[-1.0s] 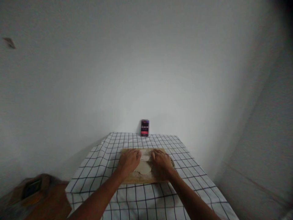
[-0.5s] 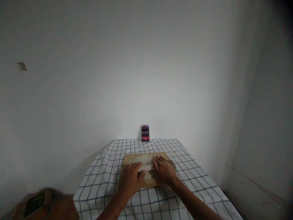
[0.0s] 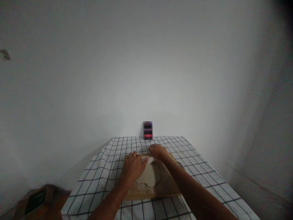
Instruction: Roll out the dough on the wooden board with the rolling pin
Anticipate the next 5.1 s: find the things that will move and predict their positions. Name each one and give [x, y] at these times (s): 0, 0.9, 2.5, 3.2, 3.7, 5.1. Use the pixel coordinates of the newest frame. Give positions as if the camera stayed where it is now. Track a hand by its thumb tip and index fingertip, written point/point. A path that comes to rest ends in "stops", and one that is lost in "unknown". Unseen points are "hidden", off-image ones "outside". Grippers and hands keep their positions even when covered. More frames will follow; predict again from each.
wooden rolling pin: [149, 159] [154, 164] [145, 166] [148, 188] [147, 168] [146, 160]
left hand: [146, 158]/[142, 159] [157, 169]/[154, 160] [137, 153]/[136, 156] [138, 175]/[139, 166] [139, 160]/[139, 162] [144, 151]/[143, 153]
right hand: [150, 146]/[151, 150] [162, 167]/[159, 160] [153, 155]/[153, 156] [155, 175]/[154, 167] [153, 156]/[151, 157] [147, 150]/[149, 153]

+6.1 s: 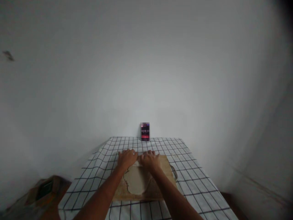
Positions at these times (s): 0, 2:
left hand: [135, 152]/[135, 153] [134, 163]/[135, 163]
right hand: [143, 155]/[144, 155] [147, 166]/[148, 161]

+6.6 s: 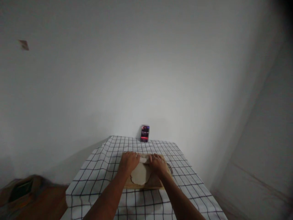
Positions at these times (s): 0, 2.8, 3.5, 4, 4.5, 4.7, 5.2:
wooden rolling pin: [144, 160] [144, 162] [143, 170] [143, 175] [144, 164] [144, 161] [144, 160]
left hand: [137, 155]/[136, 158] [136, 157]/[135, 160] [135, 169]/[137, 172] [135, 172]/[140, 168] [138, 155]/[140, 152] [140, 148]/[140, 148] [140, 147]/[138, 149]

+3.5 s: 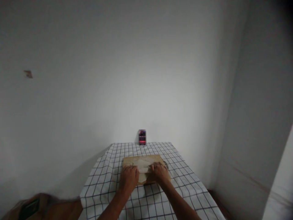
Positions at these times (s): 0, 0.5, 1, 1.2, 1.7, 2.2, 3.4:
wooden rolling pin: [144, 170] [144, 174] [145, 165] [145, 163] [145, 162] [144, 167] [145, 167]
left hand: [136, 169]/[139, 172] [137, 172]/[141, 168] [138, 157]/[140, 155] [140, 151]/[140, 151] [140, 150]/[138, 153] unknown

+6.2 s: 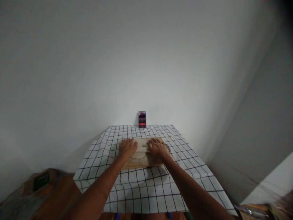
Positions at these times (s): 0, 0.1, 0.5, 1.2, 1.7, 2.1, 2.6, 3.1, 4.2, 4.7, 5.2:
wooden rolling pin: [142, 150] [143, 152] [143, 155] [141, 156] [142, 153] [142, 157] [142, 152] [143, 151] [142, 146] [143, 152] [146, 148]
left hand: [135, 143]/[135, 141] [135, 145]/[135, 142] [134, 152]/[136, 147] [132, 154]/[135, 149] [133, 149]/[135, 145] [133, 155]/[135, 147] [135, 147]/[136, 145] [134, 148]/[135, 143] [134, 140]/[134, 138] [137, 149]/[136, 144] [125, 148]/[128, 145]
right hand: [150, 144]/[149, 145] [151, 147]/[149, 147] [152, 151]/[150, 153] [151, 150]/[150, 154] [151, 147]/[149, 150] [151, 151]/[148, 152] [149, 142]/[147, 143] [148, 145]/[147, 142] [145, 135]/[144, 132] [149, 147]/[148, 143] [155, 152]/[156, 151]

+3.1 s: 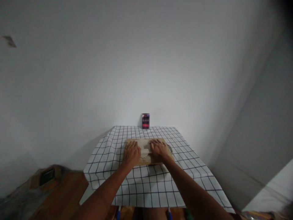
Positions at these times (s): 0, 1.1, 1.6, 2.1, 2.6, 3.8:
wooden rolling pin: [146, 151] [145, 147] [146, 152] [148, 148] [157, 141] [161, 140]
left hand: [138, 148]/[138, 143] [137, 140]/[137, 139] [140, 149]/[140, 144] [129, 147]/[132, 145] [147, 148]/[139, 143] [141, 146]/[141, 142]
right hand: [151, 145]/[149, 143] [148, 136]/[147, 134] [152, 147]/[151, 144] [157, 153]/[158, 152] [164, 148]/[164, 148] [167, 147]/[166, 149]

